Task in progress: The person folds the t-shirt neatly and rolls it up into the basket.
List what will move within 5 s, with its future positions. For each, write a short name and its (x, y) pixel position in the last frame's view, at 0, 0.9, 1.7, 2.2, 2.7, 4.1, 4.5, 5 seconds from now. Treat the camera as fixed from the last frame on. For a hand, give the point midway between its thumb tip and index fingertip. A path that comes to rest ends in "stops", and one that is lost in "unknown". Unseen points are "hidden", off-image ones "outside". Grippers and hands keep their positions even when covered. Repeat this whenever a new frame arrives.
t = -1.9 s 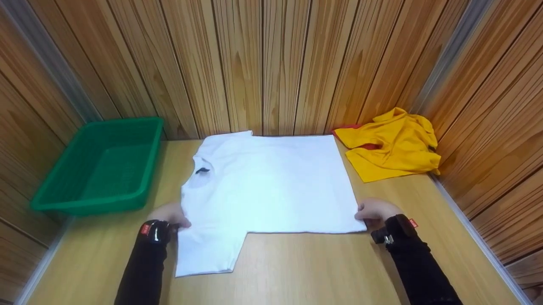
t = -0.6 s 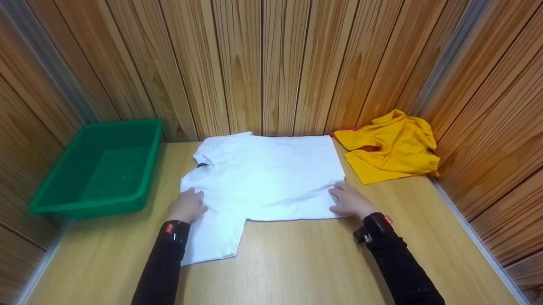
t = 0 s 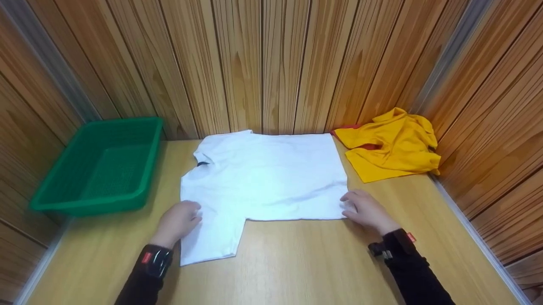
white t-shirt: (263, 180) (264, 180) (264, 181) (263, 183) (265, 197) (268, 199) (268, 197) (268, 194)
left hand: (204, 213) (192, 263) (190, 251) (184, 224) (184, 229) (186, 205) (189, 191) (193, 179)
right hand: (345, 207) (354, 221) (355, 218) (356, 217) (364, 234) (364, 219) (361, 206) (359, 198)

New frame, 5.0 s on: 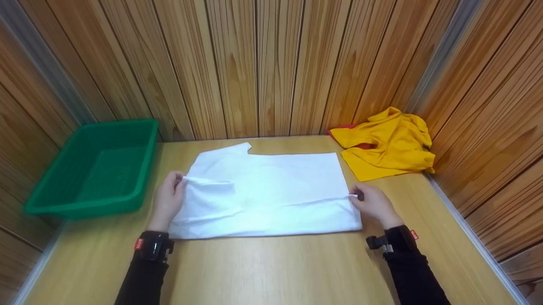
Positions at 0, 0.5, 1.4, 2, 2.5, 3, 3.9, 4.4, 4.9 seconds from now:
left hand: (189, 180) (191, 171) (198, 169) (200, 170) (198, 174) (200, 194) (196, 210) (194, 214) (193, 222)
right hand: (355, 197) (354, 195) (349, 195) (348, 197) (348, 197) (346, 196) (343, 205) (343, 207) (346, 212)

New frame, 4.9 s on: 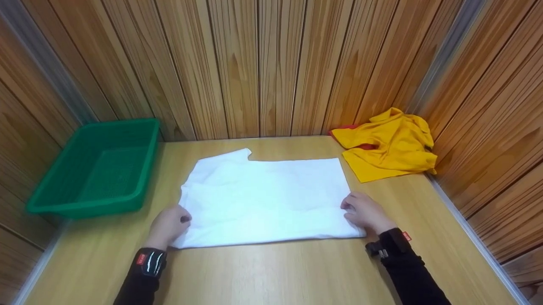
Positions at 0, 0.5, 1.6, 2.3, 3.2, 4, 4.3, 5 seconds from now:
white t-shirt: (266, 200) (266, 203) (267, 203) (267, 212) stops
left hand: (194, 222) (193, 226) (204, 197) (201, 209) (201, 211) (202, 211) (200, 202) (190, 187)
right hand: (347, 213) (349, 214) (339, 190) (343, 198) (342, 170) (342, 179) stops

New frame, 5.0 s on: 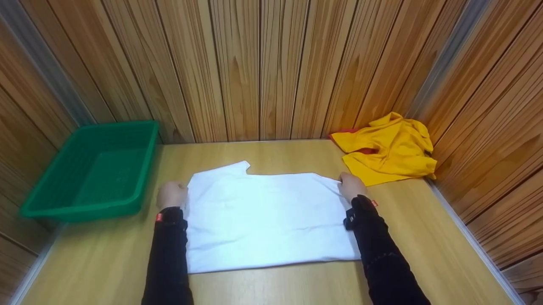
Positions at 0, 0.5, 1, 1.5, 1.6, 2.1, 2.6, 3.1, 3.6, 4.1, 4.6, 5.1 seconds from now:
left hand: (189, 191) (195, 190) (206, 187) (231, 219) (232, 223) (231, 212) (223, 196) (232, 196) (231, 195) (221, 178) (218, 159) (219, 158)
right hand: (342, 184) (342, 184) (342, 183) (342, 184) (342, 184) (342, 184) (342, 184) (342, 184) (342, 184) (344, 181) (347, 168) (347, 166)

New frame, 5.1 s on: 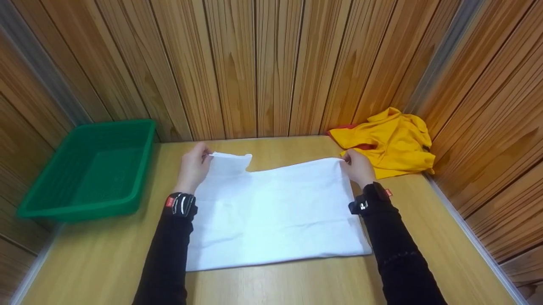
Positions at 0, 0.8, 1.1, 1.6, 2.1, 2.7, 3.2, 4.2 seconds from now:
white t-shirt: (269, 213) (268, 215) (267, 216) (266, 221) (266, 223) (265, 226) stops
left hand: (216, 156) (204, 173) (200, 179) (195, 184) (188, 192) (185, 207) (190, 228) (189, 259)
right hand: (346, 162) (347, 171) (349, 175) (347, 176) (351, 178) (357, 192) (357, 200) (357, 211)

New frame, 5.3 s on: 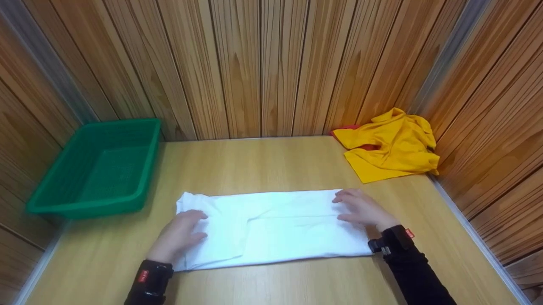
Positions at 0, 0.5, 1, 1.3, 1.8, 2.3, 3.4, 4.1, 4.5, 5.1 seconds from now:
white t-shirt: (269, 227) (268, 227) (268, 220) (267, 211) (266, 199) (266, 196) (265, 194) stops
left hand: (210, 227) (219, 241) (223, 231) (224, 220) (225, 204) (227, 200) (254, 221) (246, 202) (253, 204) (275, 216)
right hand: (339, 211) (333, 225) (332, 219) (329, 210) (326, 198) (326, 194) (327, 197) (328, 206) (325, 201) (306, 186)

